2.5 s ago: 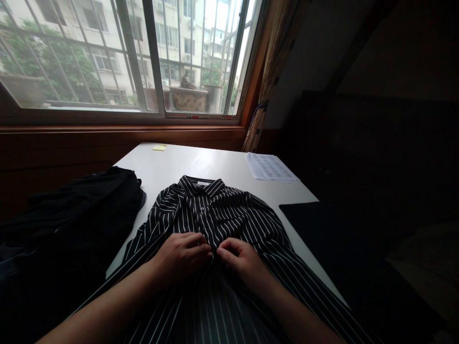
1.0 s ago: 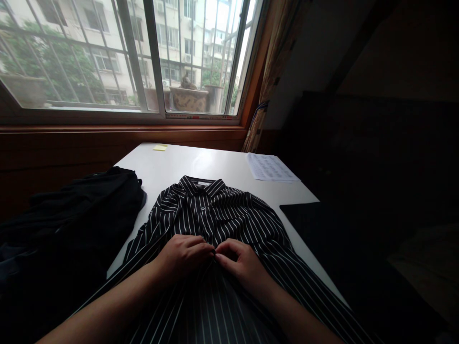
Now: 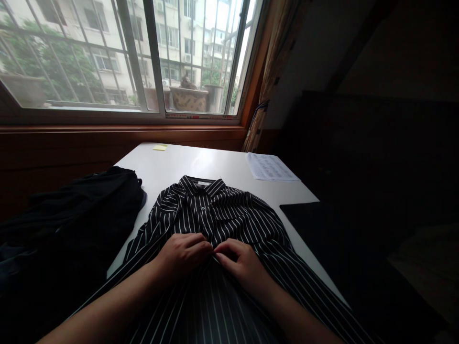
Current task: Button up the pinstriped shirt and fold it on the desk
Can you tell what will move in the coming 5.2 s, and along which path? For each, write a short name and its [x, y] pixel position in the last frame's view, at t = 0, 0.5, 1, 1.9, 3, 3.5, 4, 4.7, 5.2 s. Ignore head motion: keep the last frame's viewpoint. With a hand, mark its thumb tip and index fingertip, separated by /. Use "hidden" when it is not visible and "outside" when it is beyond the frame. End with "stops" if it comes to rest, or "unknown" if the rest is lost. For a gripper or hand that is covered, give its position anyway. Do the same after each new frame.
black pinstriped shirt: [213, 257] [212, 257] [212, 255] [210, 255] [212, 253] [212, 251] [210, 251] [211, 245] [213, 242]
left hand: [209, 253]/[212, 250] [207, 251]/[207, 250] [206, 249]/[214, 245] [199, 242]/[209, 229] [199, 242]/[209, 228] [199, 241]/[209, 227] [192, 236]/[196, 237] [192, 225]/[197, 214] [195, 211]/[198, 201]
right hand: [217, 256]/[215, 256] [216, 258]/[213, 245] [216, 262]/[213, 241] [216, 264]/[210, 252] [220, 257]/[217, 256] [221, 255]/[214, 251] [221, 251]/[214, 239] [221, 232]/[215, 225] [234, 211]/[224, 208]

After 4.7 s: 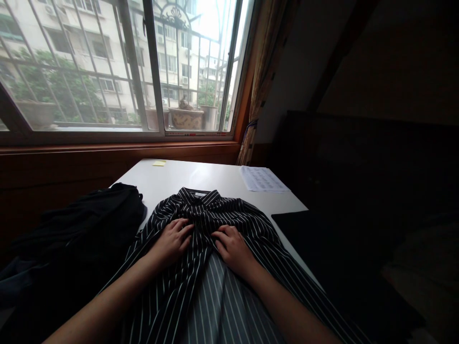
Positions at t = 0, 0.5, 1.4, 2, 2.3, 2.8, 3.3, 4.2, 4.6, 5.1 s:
black pinstriped shirt: [209, 255] [210, 252] [212, 258] [215, 258] stops
left hand: [190, 236]/[195, 225] [193, 222]/[196, 213] [192, 221]/[198, 213] [197, 259]/[203, 253] [205, 256]/[206, 248] [205, 264]/[215, 265] [204, 268]/[215, 269] [211, 269]/[218, 272] [212, 272]/[218, 272] [211, 273]/[215, 275]
right hand: [218, 242]/[212, 235] [229, 221]/[220, 219] [231, 251]/[230, 253] [238, 266]/[234, 266] [236, 260]/[234, 263] [227, 257]/[224, 256] [231, 261]/[226, 258] [229, 262]/[228, 266] [223, 268]/[220, 272] [225, 266]/[222, 272]

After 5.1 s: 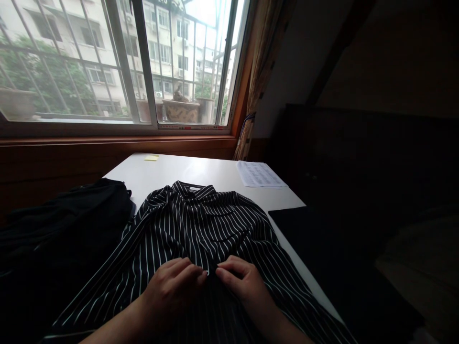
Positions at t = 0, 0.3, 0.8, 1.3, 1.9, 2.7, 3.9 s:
right hand: [216, 270]/[213, 276] [214, 274]/[209, 277] [212, 275]/[209, 277] [216, 268]/[211, 284] [215, 272]/[207, 270] [211, 280]/[208, 273] [213, 275]/[210, 274]

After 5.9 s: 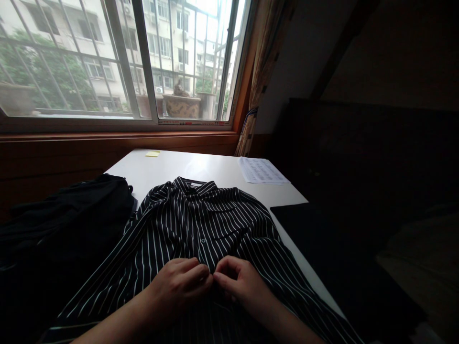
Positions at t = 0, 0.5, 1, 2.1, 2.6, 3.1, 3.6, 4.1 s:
left hand: [208, 286]/[213, 281] [207, 286]/[212, 281] [207, 285]/[210, 282] [207, 283]/[207, 284] [208, 282]/[207, 284] [207, 280]/[206, 284] [208, 278]/[209, 278] [210, 280]/[214, 272]

